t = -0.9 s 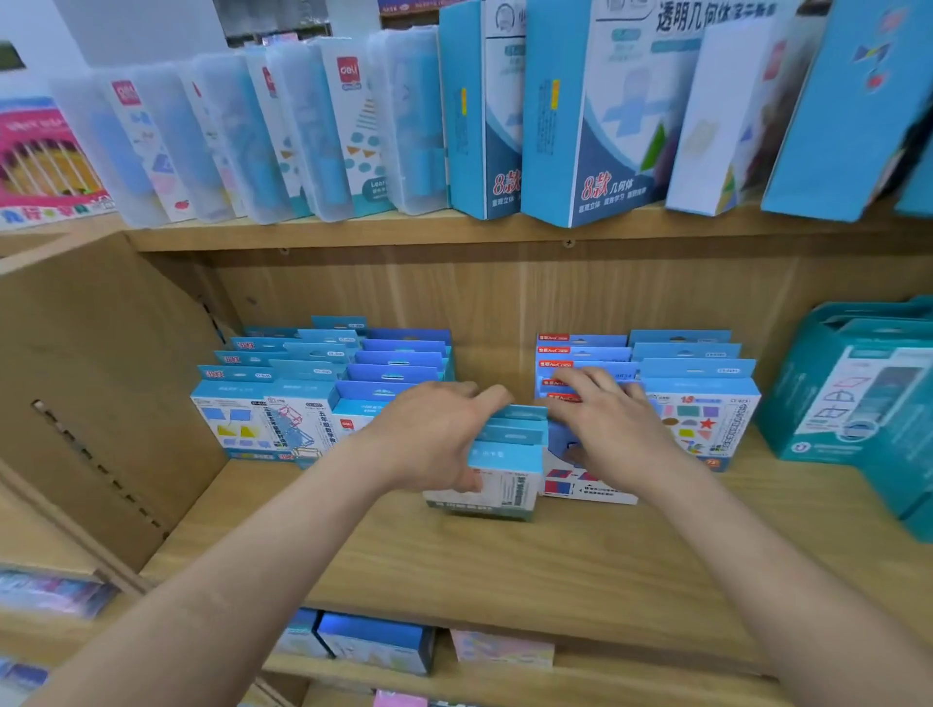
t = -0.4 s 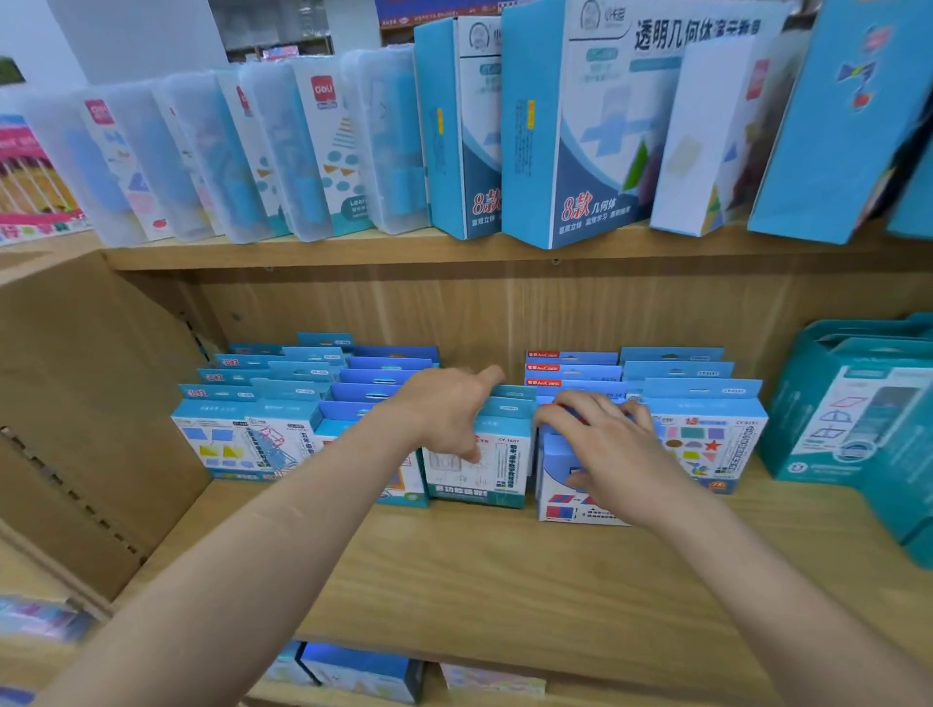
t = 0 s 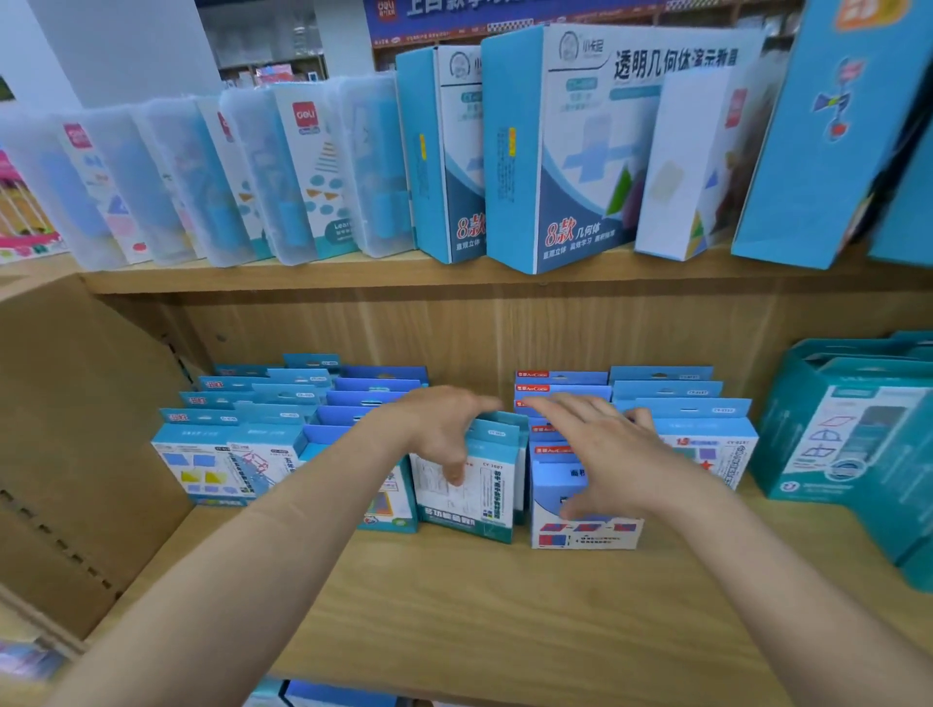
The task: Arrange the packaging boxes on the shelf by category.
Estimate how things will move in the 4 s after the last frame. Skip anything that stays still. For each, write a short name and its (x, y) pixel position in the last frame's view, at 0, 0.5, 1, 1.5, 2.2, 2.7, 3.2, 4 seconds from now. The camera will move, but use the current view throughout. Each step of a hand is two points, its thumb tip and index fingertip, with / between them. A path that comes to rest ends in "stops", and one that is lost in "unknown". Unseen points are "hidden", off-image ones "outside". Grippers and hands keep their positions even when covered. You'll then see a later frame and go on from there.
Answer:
bunch of teal and white boxes: (472, 477) (469, 473) (474, 457) (473, 447) (475, 420) stops
row of blue boxes with red-labelled tabs: (580, 478) (583, 477) (592, 474) (590, 474) (595, 459) (595, 459) (595, 454) (572, 468)
row of light blue boxes with colorful shapes: (697, 434) (697, 434) (697, 434) (697, 434) (697, 434) (697, 434) (691, 445) (674, 444)
left hand: (458, 486)/(495, 424) (449, 471)/(478, 419) (462, 461)/(483, 402) (462, 450)/(477, 399) (489, 426)/(533, 381) (601, 533)/(662, 464) (578, 505)/(651, 464) (570, 520)/(515, 446)
right hand: (553, 508)/(520, 393) (519, 496)/(525, 437) (519, 406)/(515, 378) (517, 388)/(528, 401) (672, 413)/(688, 357) (741, 411)/(777, 396) (688, 460)/(711, 396) (616, 542)/(648, 472)

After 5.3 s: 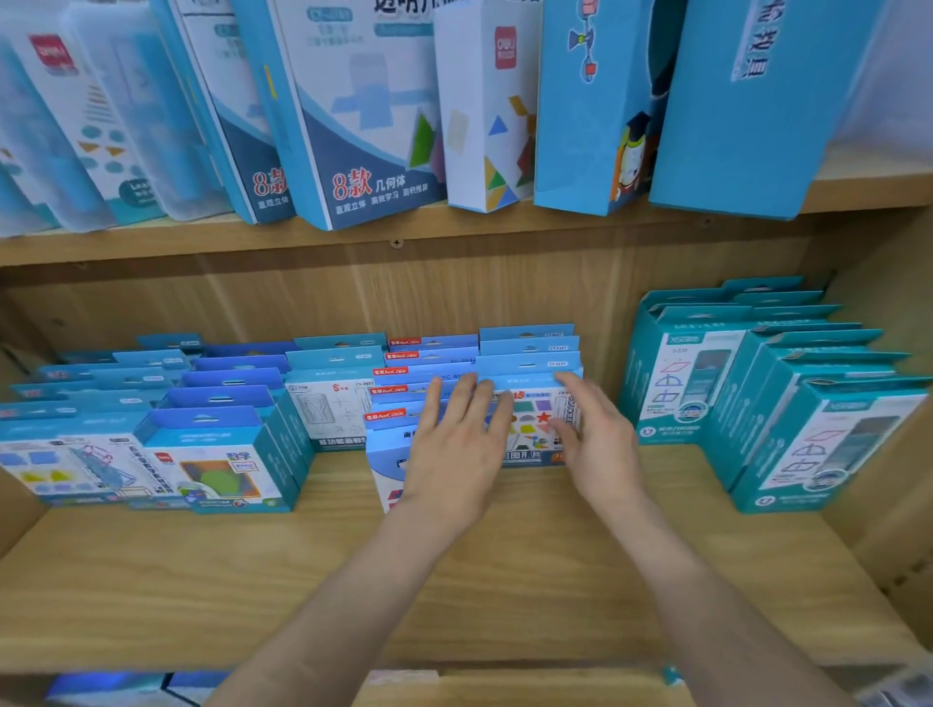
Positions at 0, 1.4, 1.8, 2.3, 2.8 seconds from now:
left hand: (462, 483)/(490, 407) (428, 471)/(407, 416) (408, 475)/(413, 416) (411, 476)/(364, 392) (415, 485)/(445, 414)
right hand: (552, 421)/(556, 375) (470, 490)/(490, 422) (452, 486)/(479, 423) (489, 480)/(507, 413) (553, 448)/(548, 387)

